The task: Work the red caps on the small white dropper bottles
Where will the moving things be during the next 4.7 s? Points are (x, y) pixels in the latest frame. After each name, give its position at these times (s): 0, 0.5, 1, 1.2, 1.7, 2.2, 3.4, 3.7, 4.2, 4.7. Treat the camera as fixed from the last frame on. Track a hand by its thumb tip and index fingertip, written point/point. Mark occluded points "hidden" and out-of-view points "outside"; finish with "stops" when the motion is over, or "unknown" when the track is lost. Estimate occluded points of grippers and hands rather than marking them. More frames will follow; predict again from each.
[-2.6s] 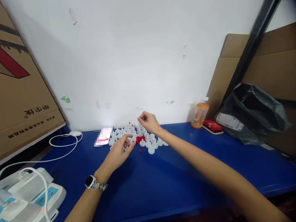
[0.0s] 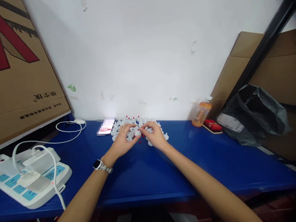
white dropper top: (137, 132) (131, 132) (134, 134) (136, 135) (138, 136) (138, 136) (134, 121) hidden hidden hidden
small red cap: (140, 143) (139, 137) (139, 130) (140, 131) (138, 130) hidden hidden hidden hidden hidden
left hand: (139, 135)/(138, 128) (136, 132)/(134, 135) (140, 134)/(139, 133) (141, 135)/(140, 137) (142, 137)/(139, 140) (141, 136)/(139, 137) (135, 139)/(135, 142) (134, 137)/(135, 139) (138, 135)/(138, 129) (140, 138)/(141, 134)
right hand: (140, 129)/(141, 131) (140, 143)/(140, 142) (140, 130)/(142, 131) (139, 130)/(140, 132) (139, 130)/(141, 131) (137, 131)/(141, 132) (134, 118)/(135, 117) (135, 122)/(136, 123) (139, 127)/(139, 131) (143, 131)/(144, 131)

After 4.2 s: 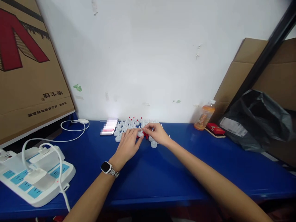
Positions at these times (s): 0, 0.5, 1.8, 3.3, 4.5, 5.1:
white dropper top: (140, 134) (143, 136) (146, 138) (143, 124) hidden hidden
white dropper top: hidden hidden hidden (135, 144) (141, 139) (144, 145)
small red cap: hidden (147, 132) (145, 132) (142, 119) hidden hidden
small red cap: hidden hidden hidden (146, 149) (149, 138) (145, 139)
left hand: (143, 136)/(142, 130) (145, 139)/(145, 135) (148, 141)/(149, 136) (137, 142)/(135, 143) (144, 137)/(147, 133) (149, 148)/(147, 133)
right hand: (144, 128)/(144, 132) (147, 132)/(148, 132) (148, 132)/(149, 135) (142, 124)/(142, 124) (150, 136)/(149, 139) (147, 139)/(149, 142)

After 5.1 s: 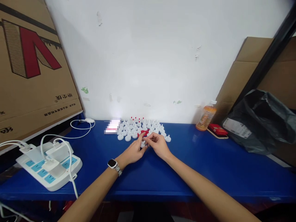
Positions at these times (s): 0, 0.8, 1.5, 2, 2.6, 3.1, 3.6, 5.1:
white dropper top: (143, 144) (140, 141) (137, 121) (138, 122) hidden hidden hidden hidden
white dropper top: hidden hidden hidden hidden (136, 140) (140, 139) (138, 139) (142, 139)
left hand: (147, 146)/(147, 132) (147, 143)/(142, 129) (146, 139)/(148, 140) (147, 140)/(148, 141) (143, 140)/(142, 141) (145, 141)/(145, 141) (143, 141)/(140, 144) (147, 142)/(147, 136)
right hand: (145, 138)/(147, 141) (143, 136)/(146, 136) (140, 121)/(138, 121) (140, 121)/(138, 120) (147, 130)/(149, 132) (147, 134)/(145, 135) (146, 137)/(147, 137) (145, 134)/(146, 139)

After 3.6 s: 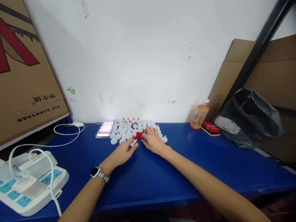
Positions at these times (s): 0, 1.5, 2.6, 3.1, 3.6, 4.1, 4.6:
white dropper top: (133, 143) (138, 143) (133, 122) (136, 122) hidden hidden hidden
left hand: (139, 144)/(136, 148) (143, 145)/(143, 139) (143, 147)/(142, 152) (143, 147)/(142, 151) (141, 146)/(140, 143) (137, 145)/(134, 151) (138, 147)/(134, 151)
right hand: (142, 140)/(143, 140) (141, 137)/(142, 142) (134, 121)/(133, 121) (136, 121)/(136, 120) (145, 136)/(145, 138) (142, 138)/(141, 139) (139, 140)/(138, 139)

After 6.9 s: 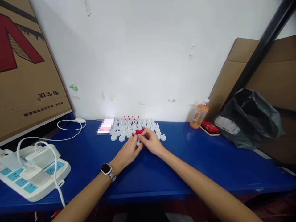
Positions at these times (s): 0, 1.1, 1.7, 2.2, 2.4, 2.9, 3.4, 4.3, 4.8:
white dropper top: (138, 142) (133, 121) (133, 121) (128, 121) hidden hidden hidden hidden hidden
white dropper top: hidden hidden hidden hidden (126, 133) (134, 137) stops
small red cap: hidden hidden hidden hidden hidden hidden (142, 136) (136, 131) (135, 133)
left hand: (143, 143)/(142, 140) (142, 144)/(138, 147) (136, 140)/(132, 145) (130, 137)/(128, 142) (129, 136)/(127, 140) (136, 138)/(138, 136) (137, 142)/(138, 140) (139, 139)/(139, 139) (139, 139)/(139, 134)
right hand: (138, 136)/(142, 138) (135, 121)/(133, 121) (134, 121)/(133, 122) (128, 122)/(129, 122) (131, 124)/(131, 125) (138, 132)/(138, 135) (142, 137)/(143, 137) (136, 130)/(138, 133) (137, 131)/(139, 136)

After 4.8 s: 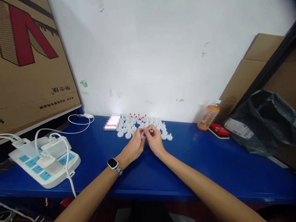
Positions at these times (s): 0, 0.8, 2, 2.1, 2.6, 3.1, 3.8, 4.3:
white dropper top: (143, 135) (136, 121) hidden hidden hidden hidden hidden hidden
small red cap: (143, 130) (135, 116) hidden hidden hidden hidden hidden hidden
left hand: (146, 137)/(146, 131) (148, 144)/(147, 142) (151, 143)/(149, 138) (151, 143)/(149, 141) (150, 143)/(146, 145) (150, 143)/(148, 142) (150, 145)/(147, 144) (148, 143)/(147, 135)
right hand: (145, 128)/(146, 134) (137, 118)/(137, 118) (149, 135)/(148, 137) (151, 132)/(149, 135) (155, 134)/(156, 134) (148, 134)/(147, 137) (146, 137)/(147, 139) (146, 136)/(145, 141)

